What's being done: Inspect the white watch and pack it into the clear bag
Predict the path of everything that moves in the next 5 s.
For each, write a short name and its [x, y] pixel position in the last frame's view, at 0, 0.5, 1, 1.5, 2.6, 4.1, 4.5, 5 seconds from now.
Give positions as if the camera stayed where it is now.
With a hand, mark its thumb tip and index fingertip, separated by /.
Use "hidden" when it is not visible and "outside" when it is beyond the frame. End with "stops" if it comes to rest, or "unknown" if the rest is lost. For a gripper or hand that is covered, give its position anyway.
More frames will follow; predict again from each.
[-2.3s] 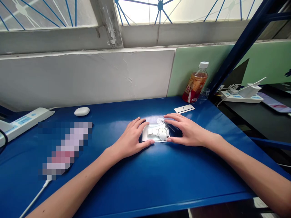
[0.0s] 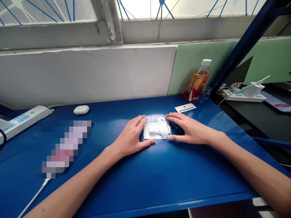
clear plastic bag with white card insert: [157, 130] [158, 129] [159, 136] [160, 134] [158, 133] [160, 133] [157, 134] [156, 135]
left hand: [154, 142]/[149, 120] [152, 134]/[154, 125] [149, 129]/[152, 131] [156, 147]/[152, 122] [157, 147]/[155, 122] [160, 143]/[157, 126] [155, 142]/[155, 126] [159, 146]/[155, 125]
right hand: [170, 139]/[165, 119] [170, 140]/[161, 126] [171, 129]/[168, 127] [168, 125]/[167, 124] [164, 144]/[161, 125] [173, 132]/[161, 125] [169, 130]/[166, 128] [171, 129]/[165, 131]

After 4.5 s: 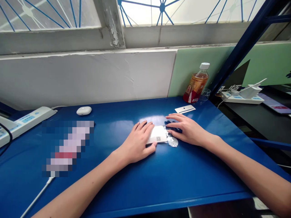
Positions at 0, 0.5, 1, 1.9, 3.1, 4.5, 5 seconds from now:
white wristwatch: hidden hidden hidden [169, 130] [171, 123] [181, 118] [165, 110]
clear plastic bag with white card insert: [158, 134] [157, 136] [157, 135] [155, 133] [155, 132] [157, 133] [148, 130]
left hand: [156, 142]/[156, 127] [159, 146]/[155, 126] [159, 143]/[157, 127] [156, 141]/[154, 125] [156, 140]/[154, 124] [156, 135]/[158, 123] [169, 125]/[170, 127]
right hand: [170, 131]/[166, 129] [171, 130]/[165, 132] [169, 139]/[163, 133] [175, 133]/[171, 129] [174, 125]/[170, 121] [183, 109]/[177, 115] [162, 90]/[156, 97]

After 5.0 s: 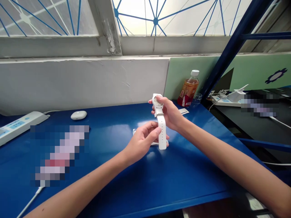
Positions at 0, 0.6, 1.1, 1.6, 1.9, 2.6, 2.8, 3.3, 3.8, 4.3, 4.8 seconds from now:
white wristwatch: [159, 114] [150, 117] [149, 117] [149, 116] [150, 115] [150, 117] [149, 118] [150, 118] [166, 92] [148, 120] [152, 121]
left hand: [163, 127]/[164, 130] [152, 126]/[164, 134] [154, 125]/[162, 135] [153, 125]/[161, 134] [155, 124]/[160, 135] [154, 123]/[162, 136] [156, 125]/[164, 136] [157, 126]/[163, 136] [155, 123]/[164, 130] [156, 125]/[163, 129] [157, 124]/[162, 132]
right hand: [157, 95]/[151, 101] [144, 109]/[132, 108] [143, 108]/[131, 109] [144, 104]/[131, 109] [146, 98]/[131, 108] [148, 98]/[131, 110] [144, 105]/[130, 112] [145, 103]/[130, 113] [170, 77]/[150, 80] [142, 109]/[129, 113] [149, 92]/[130, 108]

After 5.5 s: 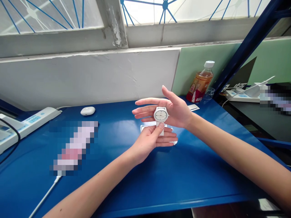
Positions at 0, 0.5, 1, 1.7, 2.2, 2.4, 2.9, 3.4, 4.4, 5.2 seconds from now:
white wristwatch: [161, 117] [160, 116] [165, 121] [168, 128] [174, 122] [175, 123] [171, 126] [170, 128] [168, 129] hidden
clear plastic bag with white card insert: [154, 131] [154, 131] [154, 131] [154, 131] [161, 135] [161, 134] [160, 131] [160, 131] [160, 132] [163, 132]
left hand: [166, 119]/[173, 131] [169, 122]/[172, 130] [157, 126]/[159, 119] [164, 131]/[167, 124] [168, 146]/[164, 119] [164, 143]/[164, 122] [163, 139]/[162, 124] [164, 140]/[163, 124] [164, 140]/[162, 126] [164, 139]/[166, 127]
right hand: [161, 85]/[137, 104] [157, 89]/[141, 103] [176, 119]/[167, 113] [173, 124]/[170, 127] [177, 117]/[177, 119] [180, 118]/[179, 120] [173, 123]/[174, 123] [175, 129]/[171, 124] [177, 130]/[174, 131] [174, 146]/[164, 137]

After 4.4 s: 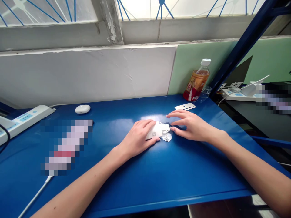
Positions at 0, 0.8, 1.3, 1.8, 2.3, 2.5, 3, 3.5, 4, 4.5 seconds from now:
clear plastic bag with white card insert: [155, 131] [157, 131] [158, 131] [156, 131] [156, 131] [156, 131] [157, 131] [158, 131] [157, 131] [161, 133]
left hand: [159, 139]/[157, 124] [160, 138]/[161, 125] [158, 137]/[158, 124] [159, 138]/[158, 124] [159, 138]/[155, 123] [159, 138]/[155, 123] [159, 138]/[156, 124] [158, 137]/[155, 123] [160, 140]/[155, 123] [162, 141]/[165, 123]
right hand: [172, 128]/[170, 130] [169, 145]/[159, 136] [172, 124]/[166, 120] [167, 131]/[161, 129] [166, 135]/[160, 130] [166, 135]/[159, 131] [165, 138]/[159, 132] [163, 142]/[155, 131] [167, 131]/[159, 130] [172, 126]/[163, 125]

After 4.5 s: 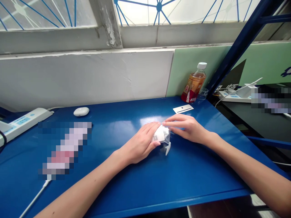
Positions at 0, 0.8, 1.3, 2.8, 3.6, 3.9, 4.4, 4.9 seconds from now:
white wristwatch: hidden [164, 132] [161, 135] [160, 134] [158, 134] [157, 131] stops
clear plastic bag with white card insert: [160, 134] [164, 137] [163, 140] [162, 138] [159, 138] [155, 134] stops
left hand: [161, 143]/[163, 125] [163, 148]/[160, 119] [162, 157]/[159, 124] [163, 154]/[158, 124] [159, 152]/[154, 122] [148, 139]/[149, 123] [152, 147]/[150, 125] [150, 145]/[147, 124]
right hand: [171, 128]/[162, 126] [167, 122]/[166, 125] [166, 135]/[160, 124] [171, 153]/[161, 124] [172, 152]/[161, 122] [167, 135]/[168, 129] [170, 136]/[161, 120] [169, 139]/[162, 123]

